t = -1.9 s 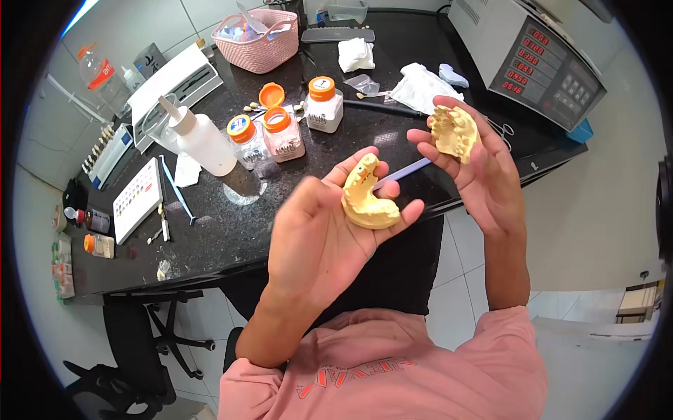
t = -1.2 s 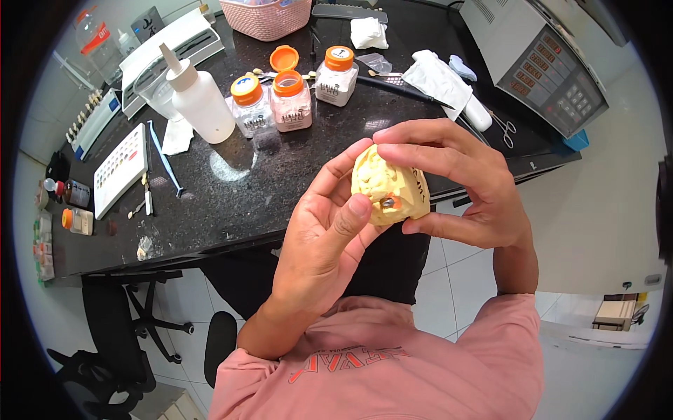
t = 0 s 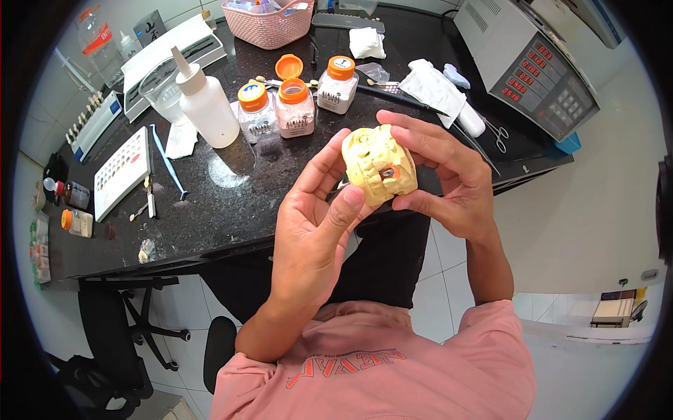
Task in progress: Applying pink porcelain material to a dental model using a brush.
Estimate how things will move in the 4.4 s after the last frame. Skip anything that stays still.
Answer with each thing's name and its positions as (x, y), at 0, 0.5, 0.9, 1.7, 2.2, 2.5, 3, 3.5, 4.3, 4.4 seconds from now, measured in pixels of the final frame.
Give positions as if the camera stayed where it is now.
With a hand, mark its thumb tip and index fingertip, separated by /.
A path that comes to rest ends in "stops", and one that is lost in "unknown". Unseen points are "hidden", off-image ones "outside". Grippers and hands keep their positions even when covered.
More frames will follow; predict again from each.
yellow lower dental cast: (361, 173) (361, 169) (360, 172) (355, 172) (369, 142) (362, 139) (361, 144) (357, 129) (365, 178) (363, 181)
yellow upper dental cast: (393, 160) (395, 157) (395, 160) (392, 161) (403, 122) (399, 114) (391, 118) (391, 108) (365, 143) (362, 146)
left hand: (360, 180)/(346, 137) (378, 206)/(335, 136) (377, 209)/(336, 137) (379, 209)/(325, 137) (361, 136)/(341, 97) (334, 113)/(348, 102) (347, 121)/(339, 98) (381, 153)/(336, 102) (381, 190)/(355, 112) (378, 194)/(357, 121)
right hand: (394, 214)/(391, 134) (398, 195)/(400, 123) (401, 210)/(397, 128) (400, 198)/(395, 130) (419, 160)/(403, 84) (414, 147)/(393, 84) (411, 157)/(387, 84) (384, 171)/(394, 91) (379, 183)/(379, 120) (377, 185)/(373, 124)

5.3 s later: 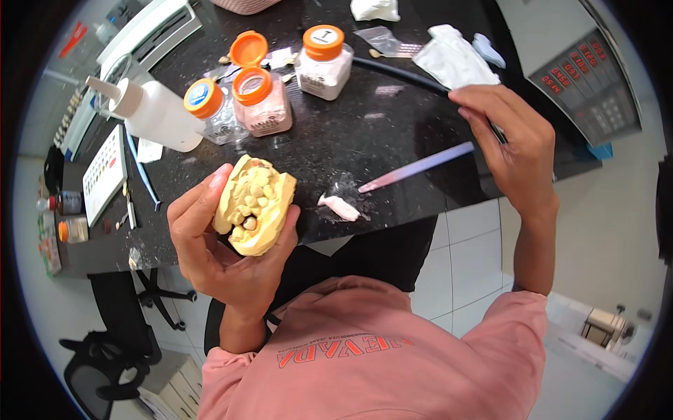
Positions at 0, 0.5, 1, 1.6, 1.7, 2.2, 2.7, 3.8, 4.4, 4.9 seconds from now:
yellow lower dental cast: (268, 218) (277, 202) (266, 200) (298, 203) (300, 204) (300, 206) (296, 208) (293, 210) (308, 205) (308, 205)
yellow upper dental cast: (238, 192) (242, 181) (229, 185) (262, 186) (262, 185) (264, 189) (257, 191) (255, 196) (270, 189) (271, 193)
black porcelain brush: (433, 86) (426, 63) (474, 195) (453, 211) (454, 211) (453, 209) (454, 211) (446, 210) (442, 232) (384, 249)
left hand: (296, 204)/(219, 176) (296, 182)/(221, 173) (283, 177)/(216, 179) (306, 186)/(241, 182) (307, 187)/(241, 182) (312, 188)/(240, 186) (305, 188)/(231, 189) (306, 187)/(227, 190) (316, 188)/(243, 183) (322, 185)/(250, 184)
right hand: (470, 112)/(464, 97) (451, 80)/(439, 59) (464, 191)/(457, 161) (427, 207)/(437, 198) (428, 206)/(436, 197) (429, 203)/(438, 195) (425, 204)/(434, 198) (418, 211)/(430, 200) (428, 244)/(440, 214) (382, 252)/(395, 231)

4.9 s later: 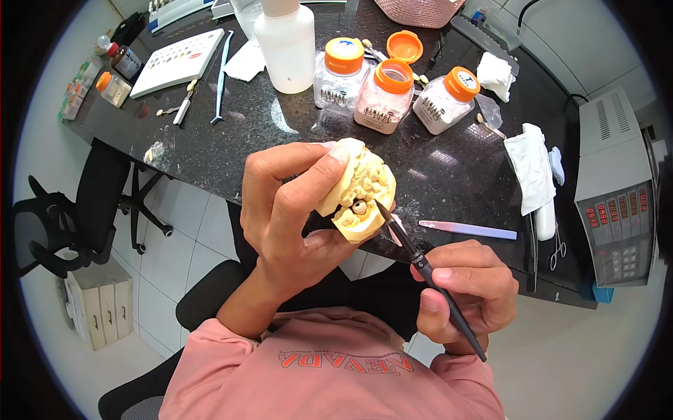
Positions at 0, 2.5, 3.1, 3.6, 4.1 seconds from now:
yellow lower dental cast: (370, 207) hidden (372, 215) (380, 212) (213, 219)
yellow upper dental cast: (343, 176) hidden (349, 186) (361, 180) (198, 194)
black porcelain brush: (431, 277) (428, 275) hidden outside (241, 102)

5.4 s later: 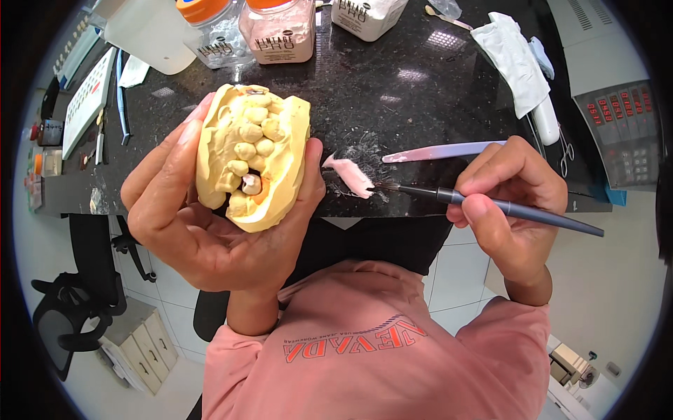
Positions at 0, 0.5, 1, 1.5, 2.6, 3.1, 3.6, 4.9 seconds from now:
yellow lower dental cast: (278, 171) (283, 173) (288, 169) (304, 168) hidden (306, 165) (301, 169) hidden
yellow upper dental cast: (226, 145) (231, 147) (237, 143) (255, 141) hidden (260, 139) (253, 146) hidden
black porcelain brush: (486, 205) (484, 207) (481, 208) (421, 247) stops
left hand: (305, 138)/(180, 133) (315, 139)/(183, 134) (315, 142)/(194, 129) (327, 148)/(215, 124) unknown
right hand: (462, 201)/(473, 192) (454, 208)/(465, 193) (460, 216)/(472, 195) (408, 265)/(440, 241) (401, 251)/(426, 236) (401, 254)/(424, 237) (409, 252)/(433, 231) (409, 252)/(429, 235)

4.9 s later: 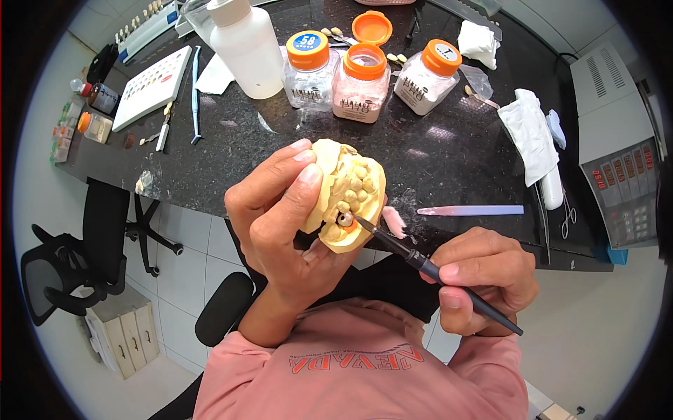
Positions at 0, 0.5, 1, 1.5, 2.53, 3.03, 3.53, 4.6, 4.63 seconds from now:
yellow upper dental cast: hidden (329, 181) (321, 178) (315, 181) (331, 181) (336, 181) stops
black porcelain brush: (439, 273) (436, 275) (492, 263) (483, 264) (479, 272) (439, 276) stops
right hand: (429, 280)/(446, 267) (426, 281)/(444, 268) (468, 267)/(487, 245) (460, 258)/(472, 251) (457, 294)/(485, 266) (421, 285)/(449, 270) (419, 280)/(441, 266) stops

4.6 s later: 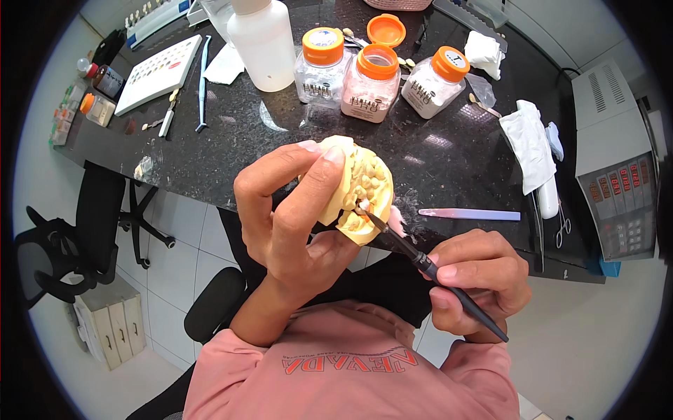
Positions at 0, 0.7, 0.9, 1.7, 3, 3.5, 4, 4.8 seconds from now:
yellow lower dental cast: (373, 205) (372, 204) (370, 203) (352, 202) (367, 202) (372, 202) stops
yellow upper dental cast: (343, 178) (341, 178) (339, 177) (316, 172) (337, 173) (348, 180) stops
black porcelain brush: (437, 274) (440, 274) (439, 272) (482, 263) (481, 261) (438, 277) (437, 273) (434, 272)
left hand: (385, 194)/(333, 156) (384, 194)/(333, 156) (381, 193)/(332, 156) (365, 182)/(298, 152) (374, 192)/(326, 150) (377, 191)/(338, 153) stops
right hand: (420, 280)/(443, 266) (423, 279)/(446, 265) (423, 277)/(446, 261) (454, 258)/(465, 245) (456, 271)/(473, 249) (421, 284)/(447, 275) (419, 281)/(444, 268) (416, 280)/(438, 268)

